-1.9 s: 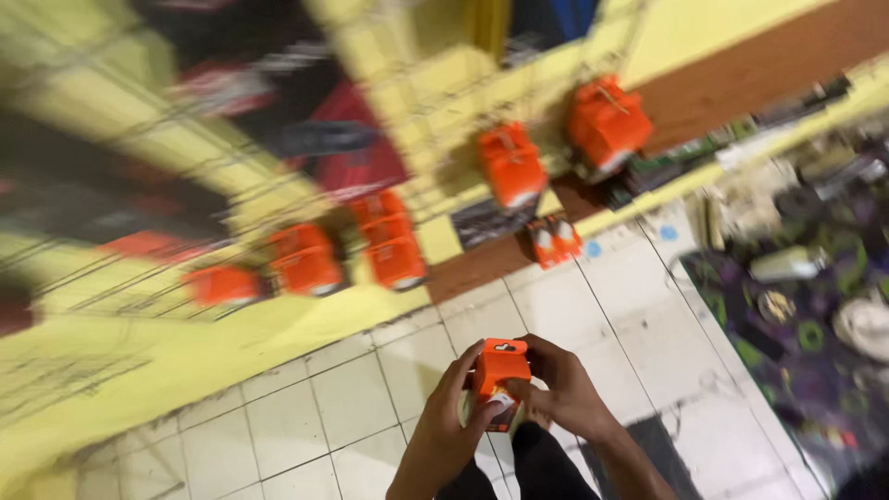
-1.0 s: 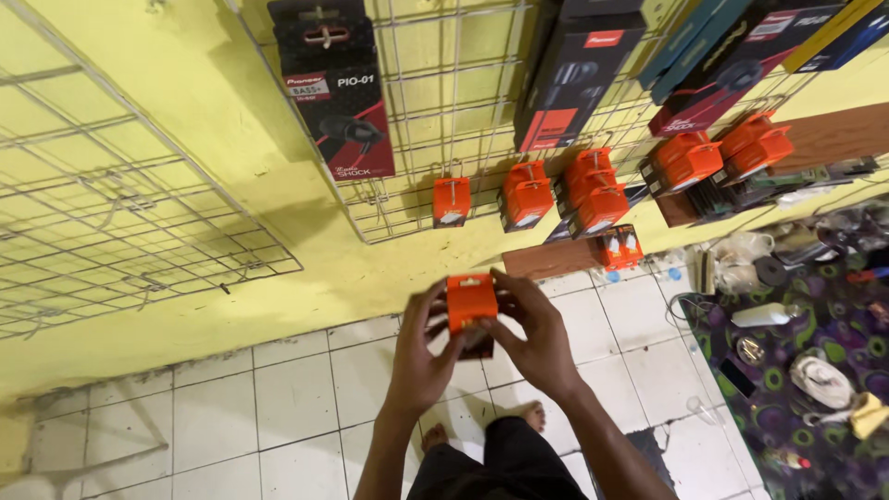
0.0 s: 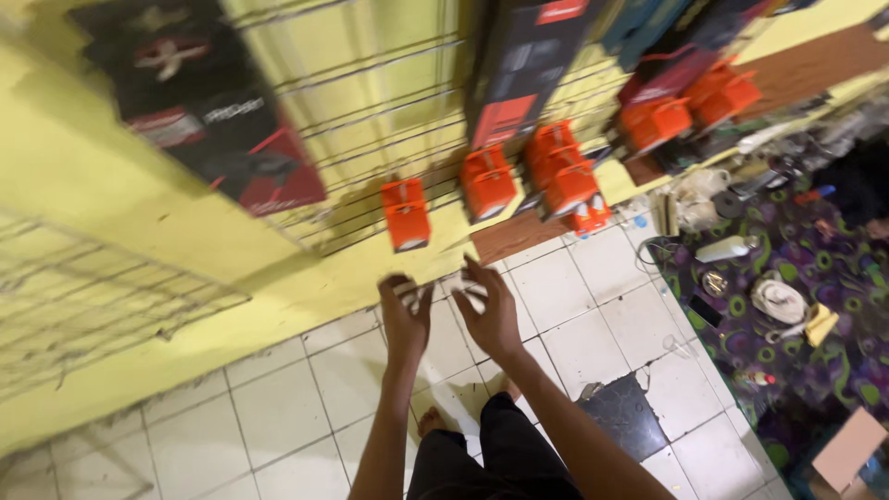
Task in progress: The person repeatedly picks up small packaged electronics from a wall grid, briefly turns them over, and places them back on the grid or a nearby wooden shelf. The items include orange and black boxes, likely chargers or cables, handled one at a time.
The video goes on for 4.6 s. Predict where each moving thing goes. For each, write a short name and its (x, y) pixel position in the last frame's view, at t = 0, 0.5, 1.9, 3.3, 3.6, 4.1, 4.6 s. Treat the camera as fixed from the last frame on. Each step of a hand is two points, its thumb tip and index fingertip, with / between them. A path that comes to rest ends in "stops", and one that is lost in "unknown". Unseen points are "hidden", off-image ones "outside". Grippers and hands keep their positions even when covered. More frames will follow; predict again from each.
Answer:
small orange charger box: (583, 221) (583, 221) (641, 257) (329, 287) (327, 241) (437, 228) (437, 228)
left hand: (432, 288)/(406, 277) (556, 313)/(547, 305) (614, 290)/(593, 253) (349, 303)/(324, 266) (347, 262)/(325, 234) (388, 286)/(375, 283) (542, 298)/(535, 292)
right hand: (457, 292)/(466, 256) (596, 315)/(597, 303) (628, 277)/(632, 259) (360, 293)/(359, 239) (357, 256)/(360, 211) (441, 323)/(448, 285) (612, 308)/(615, 297)

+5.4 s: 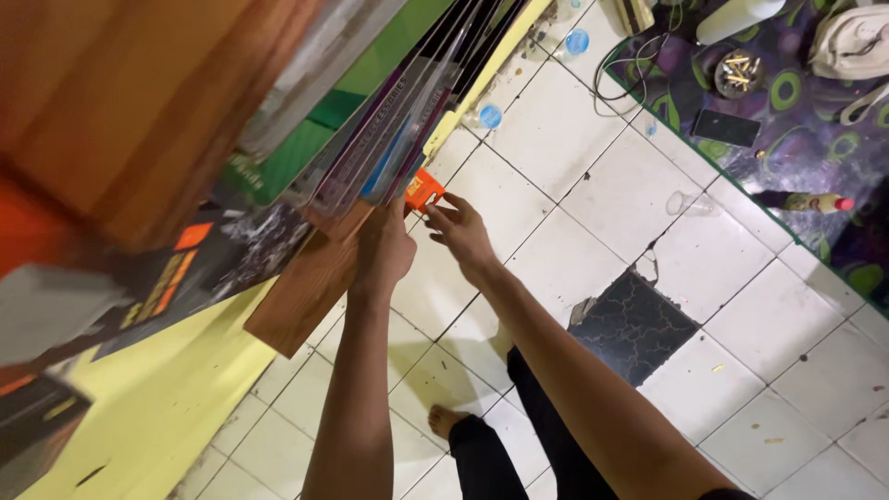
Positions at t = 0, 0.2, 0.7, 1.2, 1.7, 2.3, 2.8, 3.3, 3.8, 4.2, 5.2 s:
small orange charger box: (422, 190) (428, 206) (387, 467) outside outside outside outside stops
green battery blister pack: (326, 104) (326, 104) hidden hidden hidden hidden hidden hidden (503, 114) (541, 91) outside
left hand: (398, 233)/(401, 181) (409, 262)/(405, 203) (409, 486)/(352, 450) outside outside outside outside outside (528, 313)/(483, 245) (522, 295)/(483, 238) outside
right hand: (428, 207)/(443, 195) (419, 218)/(439, 209) (399, 473)/(401, 401) outside outside outside outside (649, 442)/(616, 387) (603, 57)/(583, 58) (660, 61)/(638, 53) outside

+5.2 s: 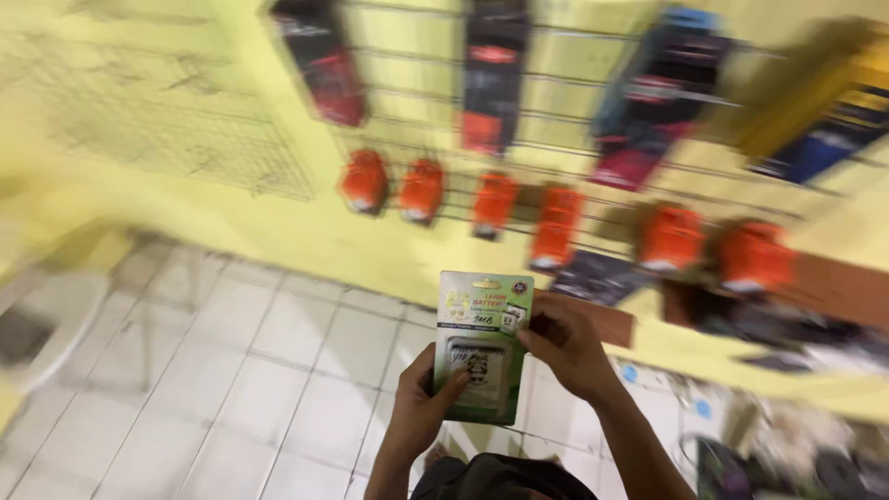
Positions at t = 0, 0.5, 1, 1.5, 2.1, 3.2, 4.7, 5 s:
green battery blister pack: (481, 347) (285, 340) (203, 209) (229, 56) outside outside stops
left hand: (467, 372)/(467, 351) (273, 368)/(272, 352) (186, 229)/(154, 197) (188, 75)/(163, 1) outside (308, 179)/(325, 150) (771, 342)/(780, 320) (783, 315)/(795, 265)
right hand: (520, 336)/(517, 324) (296, 334)/(286, 315) (214, 207)/(211, 190) (238, 70)/(274, 17) outside (398, 230)/(422, 225) (824, 400)/(824, 394) (796, 312)/(789, 310)

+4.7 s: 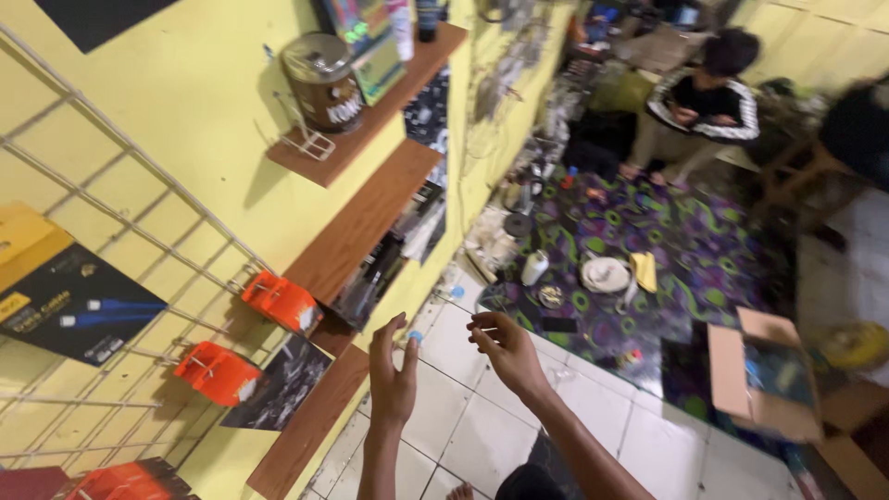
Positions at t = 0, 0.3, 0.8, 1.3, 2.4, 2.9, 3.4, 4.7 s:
black Log-On battery pack: hidden hidden (381, 270) (393, 355) outside outside outside hidden
left hand: (414, 341)/(401, 316) (408, 290)/(369, 259) (401, 270)/(373, 249) (367, 386)/(341, 384) outside outside unknown
right hand: (475, 329)/(473, 318) (413, 272)/(412, 271) (390, 258)/(388, 267) (420, 350)/(415, 358) outside outside unknown

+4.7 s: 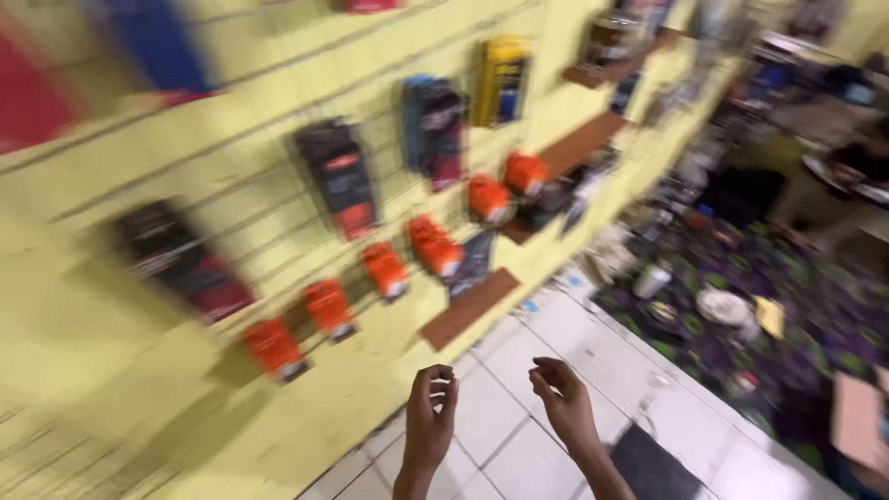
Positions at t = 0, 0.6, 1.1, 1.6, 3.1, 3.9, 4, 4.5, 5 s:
black Log-On battery pack: hidden hidden hidden (525, 193) (474, 396) outside outside outside outside
left hand: (455, 382)/(449, 373) (575, 251)/(556, 229) (543, 199)/(519, 183) (536, 192)/(510, 180) (491, 432)/(481, 424) outside outside outside outside
right hand: (533, 376)/(534, 362) (626, 277)/(622, 275) (555, 196)/(548, 201) (535, 178)/(531, 186) (496, 386)/(477, 386) outside outside outside outside/(11, 291)

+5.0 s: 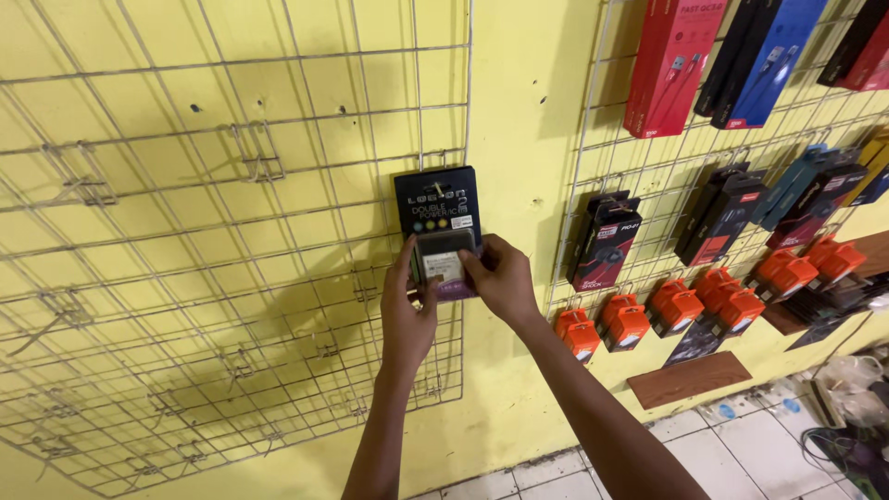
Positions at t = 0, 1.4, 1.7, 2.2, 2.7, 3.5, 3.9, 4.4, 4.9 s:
black Log-On battery pack: (440, 235) hidden hidden hidden hidden hidden hidden (467, 270) (467, 270)
black Log-On battery pack: hidden hidden hidden hidden (821, 304) (848, 320) (880, 372) (800, 494) (630, 440)
left hand: (438, 277)/(412, 233) outside (847, 498)/(837, 478) (887, 359)/(862, 331) (843, 322)/(803, 287) (823, 336)/(804, 334) (882, 400)/(880, 406) outside (678, 498)/(616, 485)
right hand: (462, 251)/(468, 255) outside outside outside (849, 306)/(835, 311) (873, 330)/(866, 335) outside (830, 497)/(812, 485) (665, 450)/(647, 427)

